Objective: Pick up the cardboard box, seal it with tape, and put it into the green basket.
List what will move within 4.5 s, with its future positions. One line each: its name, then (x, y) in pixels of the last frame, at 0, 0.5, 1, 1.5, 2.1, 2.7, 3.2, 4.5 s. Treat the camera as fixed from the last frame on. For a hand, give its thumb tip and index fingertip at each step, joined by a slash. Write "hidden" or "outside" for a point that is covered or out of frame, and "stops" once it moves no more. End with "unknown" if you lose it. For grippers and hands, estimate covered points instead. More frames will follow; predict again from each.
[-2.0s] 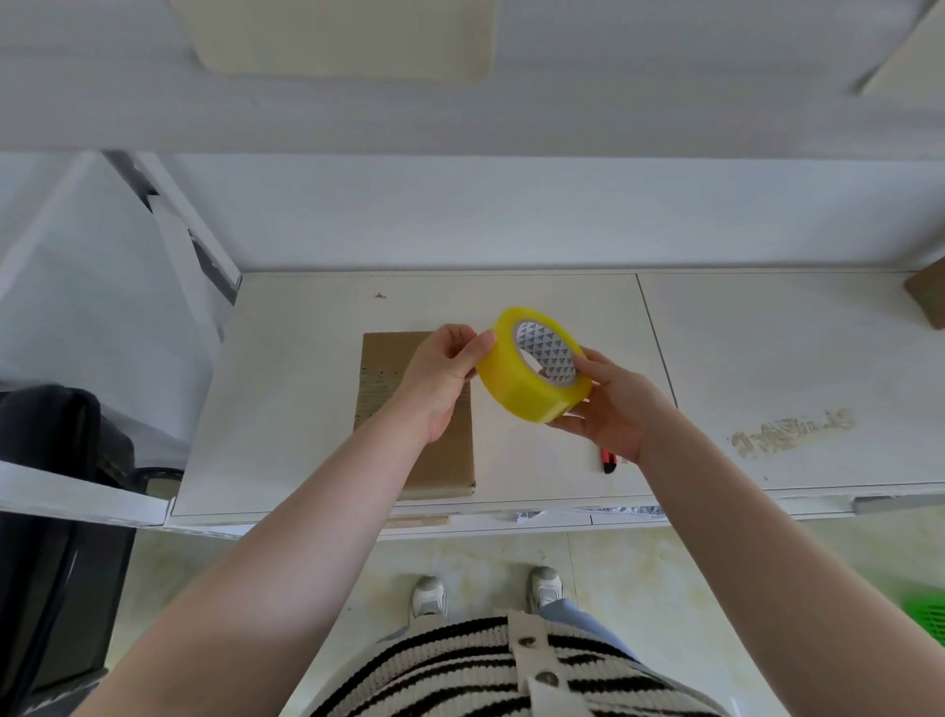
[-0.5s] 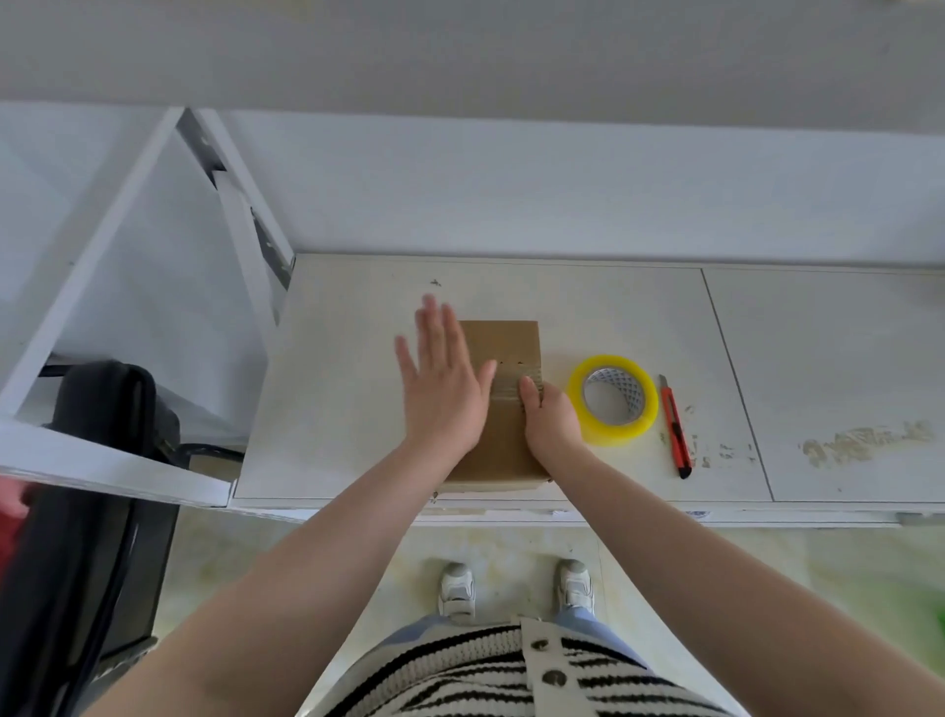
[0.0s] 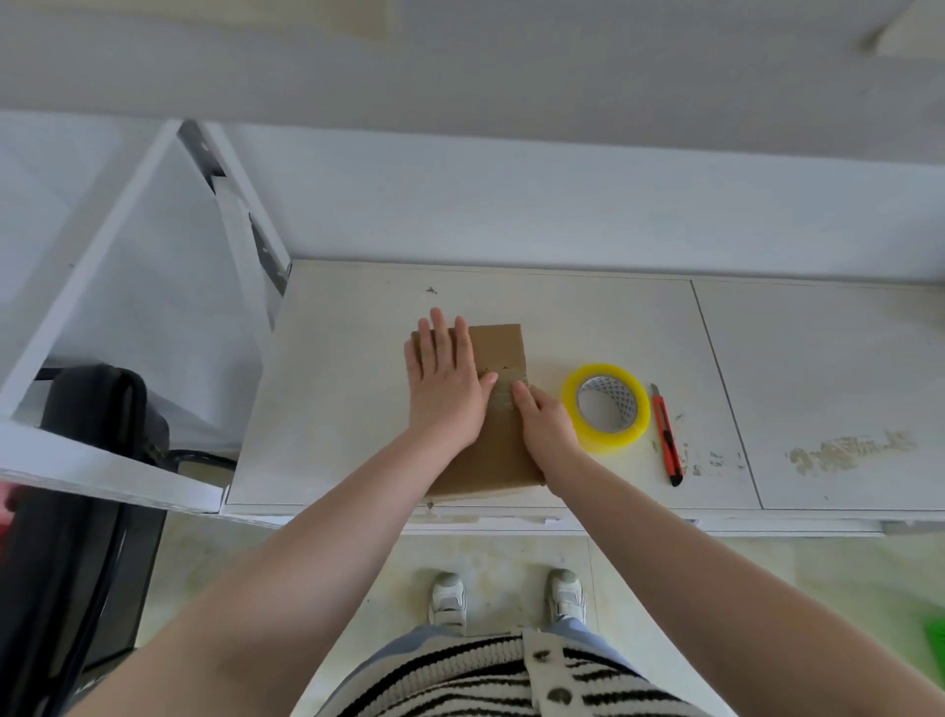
cardboard box with torn labels and exposed corrugation: (478, 408) (490, 410) (523, 372) outside outside outside outside outside
left hand: (491, 367)/(455, 315) (498, 366)/(440, 350) (517, 334)/(511, 332) (854, 375)/(847, 381) outside outside outside outside
right hand: (516, 381)/(500, 395) (501, 373)/(502, 389) (582, 339)/(568, 345) outside/(883, 461) outside outside outside outside

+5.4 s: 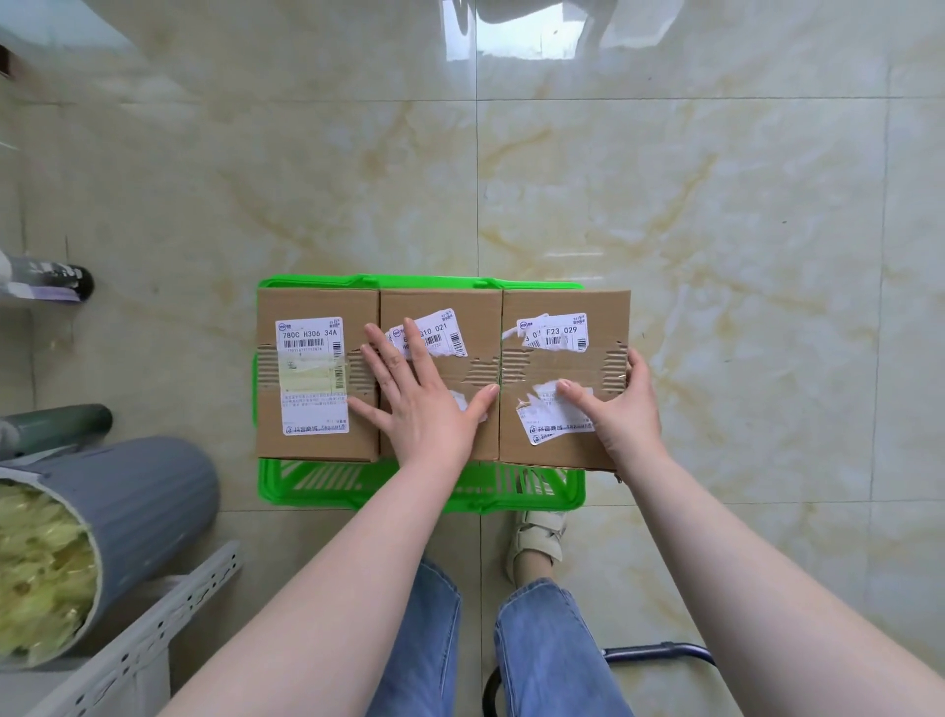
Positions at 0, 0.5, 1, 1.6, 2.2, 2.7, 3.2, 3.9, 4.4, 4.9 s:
cardboard box with torn labels and exposed corrugation: (564, 378) (563, 380) (564, 381) (542, 525) hidden hidden hidden hidden hidden hidden
left hand: (497, 383)/(399, 321) (497, 384)/(406, 325) (495, 380)/(412, 324) (181, 550)/(180, 535) unknown
right hand: (556, 385)/(617, 347) (552, 386)/(611, 350) (559, 386)/(628, 351) (216, 511)/(221, 513) unknown

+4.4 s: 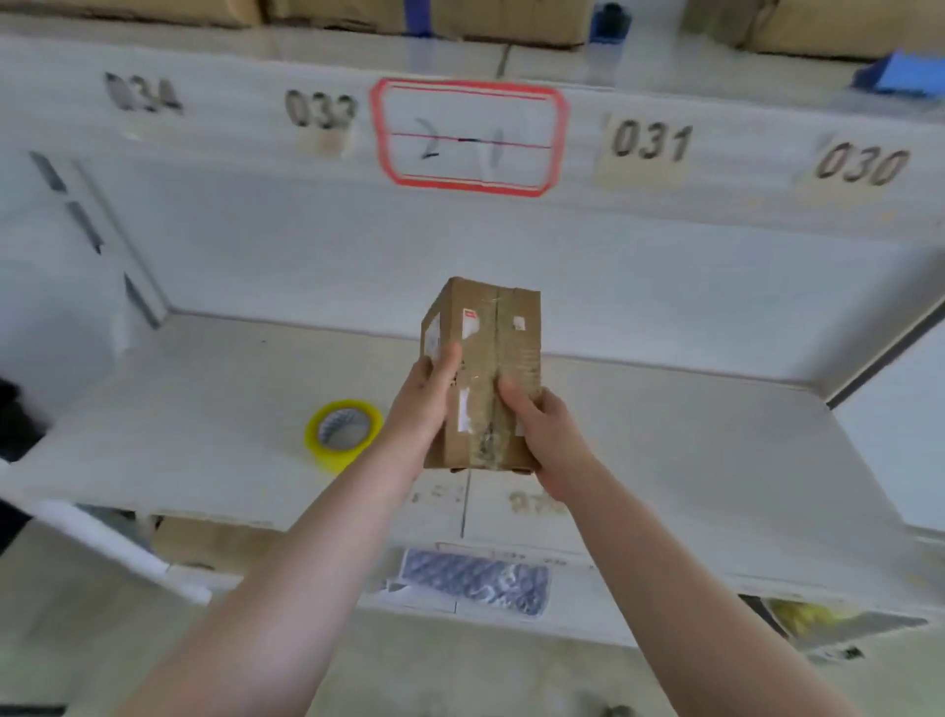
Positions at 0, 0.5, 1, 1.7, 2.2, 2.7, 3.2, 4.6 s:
yellow tape roll: (344, 433) (344, 433) (344, 433) (357, 428) (318, 370) (298, 370) (325, 385) (334, 404)
cardboard box with white labels and a small hole: (481, 375) (363, 406) (273, 391) (214, 409) (270, 410) (212, 383) (212, 383) (278, 410)
left hand: (459, 340)/(461, 357) (302, 398)/(370, 424) (255, 378)/(249, 390) (210, 396)/(211, 410) (267, 384)/(258, 370) (258, 347)/(256, 348) (230, 352)/(231, 355) (257, 387)/(245, 410)
right hand: (497, 380)/(493, 386) (401, 403)/(404, 400) (349, 378)/(369, 358) (339, 454)/(343, 439) (316, 394)/(320, 374) (292, 391)/(294, 377) (290, 342)/(326, 366) (292, 363)/(327, 370)

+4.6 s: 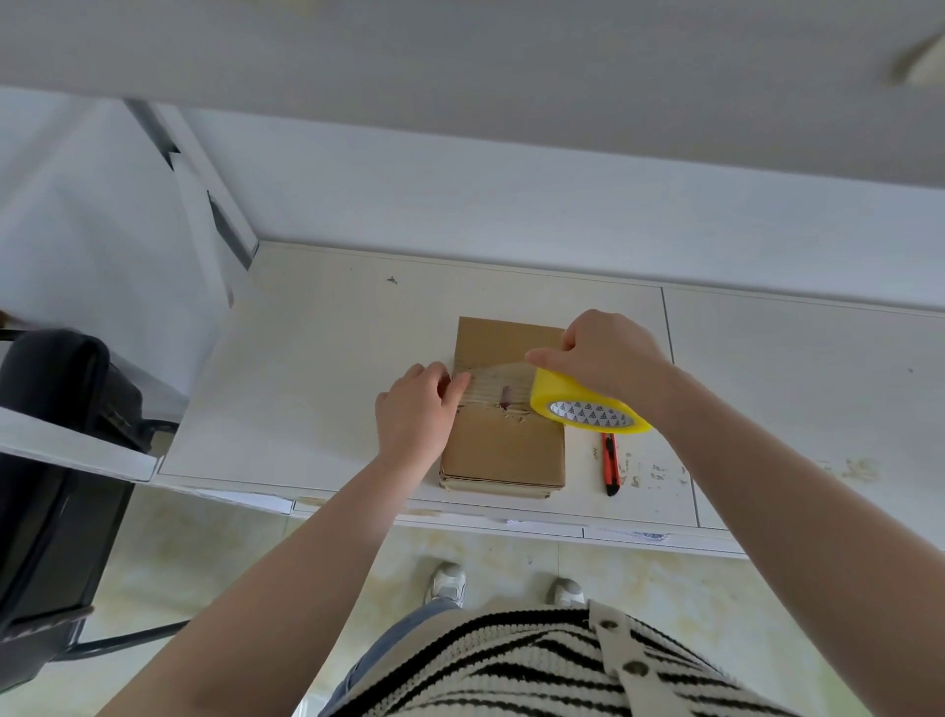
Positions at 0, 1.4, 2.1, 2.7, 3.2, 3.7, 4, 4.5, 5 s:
yellow tape roll: (588, 402) (617, 431) (618, 432) (617, 433) (617, 431) (596, 415) (564, 391) (598, 406) (608, 398)
cardboard box with white labels and a small hole: (506, 407) (509, 408) (508, 407) (508, 407) (508, 407) (493, 403) (467, 396) (458, 395) (497, 400)
left hand: (456, 369)/(442, 396) (455, 382)/(433, 423) (454, 368)/(430, 374) (504, 380)/(460, 315) (548, 384)/(530, 325) (515, 373)/(490, 315) (503, 361)/(444, 309) (484, 369)/(427, 309) (489, 361)/(464, 330)
right hand: (525, 348)/(585, 362) (552, 405)/(605, 413) (554, 406)/(608, 410) (554, 407)/(611, 409) (553, 406)/(610, 412) (563, 387)/(596, 405) (514, 354)/(555, 377) (550, 371)/(607, 387) (549, 350)/(601, 369)

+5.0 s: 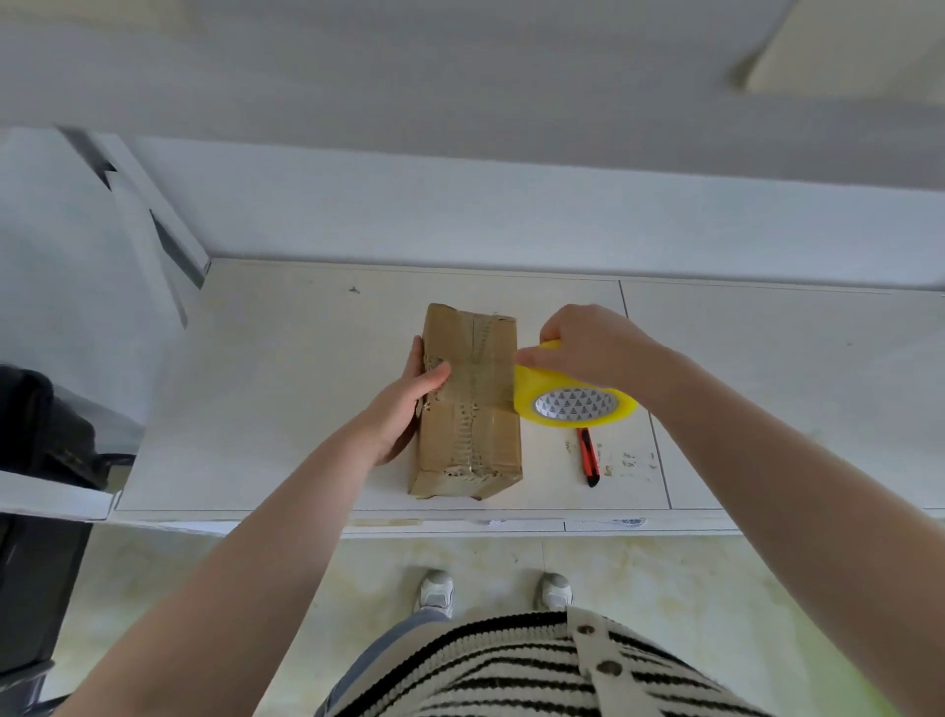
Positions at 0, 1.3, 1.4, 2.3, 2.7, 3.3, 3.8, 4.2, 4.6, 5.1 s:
yellow tape roll: (573, 392) (555, 419) (554, 420) (552, 400) (545, 397) (571, 410) (565, 434) (565, 438) (569, 427) (558, 415)
cardboard box with white labels and a small hole: (467, 402) (461, 405) (461, 405) (415, 400) (467, 413) (455, 420) (460, 420) (459, 420) (453, 418) (419, 410)
left hand: (456, 364)/(430, 335) (478, 365)/(449, 313) (486, 365)/(453, 313) (442, 373)/(389, 301) (439, 395)/(406, 346) (418, 400)/(427, 375) (420, 401)/(418, 376) (424, 390)/(381, 350) (483, 379)/(425, 332) (437, 380)/(375, 330)
right hand: (513, 349)/(564, 364) (492, 389)/(535, 400) (494, 390)/(538, 400) (489, 362)/(548, 378) (481, 372)/(532, 370) (499, 383)/(573, 381) (508, 405)/(547, 418) (505, 404)/(542, 414) (535, 378)/(580, 404) (499, 385)/(546, 396)

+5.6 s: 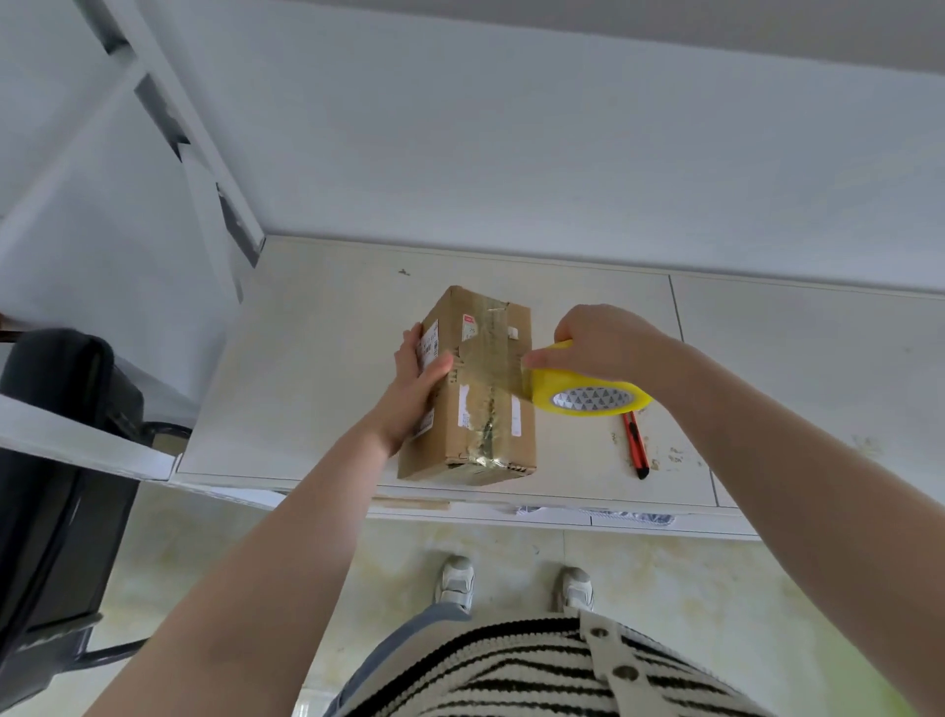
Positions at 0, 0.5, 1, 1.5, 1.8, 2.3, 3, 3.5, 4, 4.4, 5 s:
yellow tape roll: (589, 384) (579, 378) (601, 396) (591, 417) (591, 417) (581, 414) (582, 377) (599, 381) (555, 377) (625, 425) (616, 438)
cardboard box with white labels and a small hole: (471, 387) (477, 387) (492, 388) (495, 389) (495, 389) (491, 389) (454, 377) (518, 390) (499, 394) (501, 396) (511, 399)
left hand: (457, 350)/(420, 323) (452, 344)/(423, 321) (462, 353)/(463, 334) (467, 352)/(443, 304) (531, 359)/(513, 303) (527, 357)/(508, 301) (489, 349)/(422, 285) (504, 357)/(462, 325) (451, 366)/(470, 371) (454, 365)/(469, 384) (501, 357)/(481, 299)
right hand: (522, 352)/(578, 360) (503, 347)/(564, 349) (523, 351)/(582, 359) (530, 370)/(571, 392) (526, 367)/(572, 395) (543, 367)/(573, 398) (550, 330)/(589, 357) (550, 328)/(600, 354) (511, 334)/(544, 356) (561, 392)/(597, 395) (559, 399)/(591, 411)

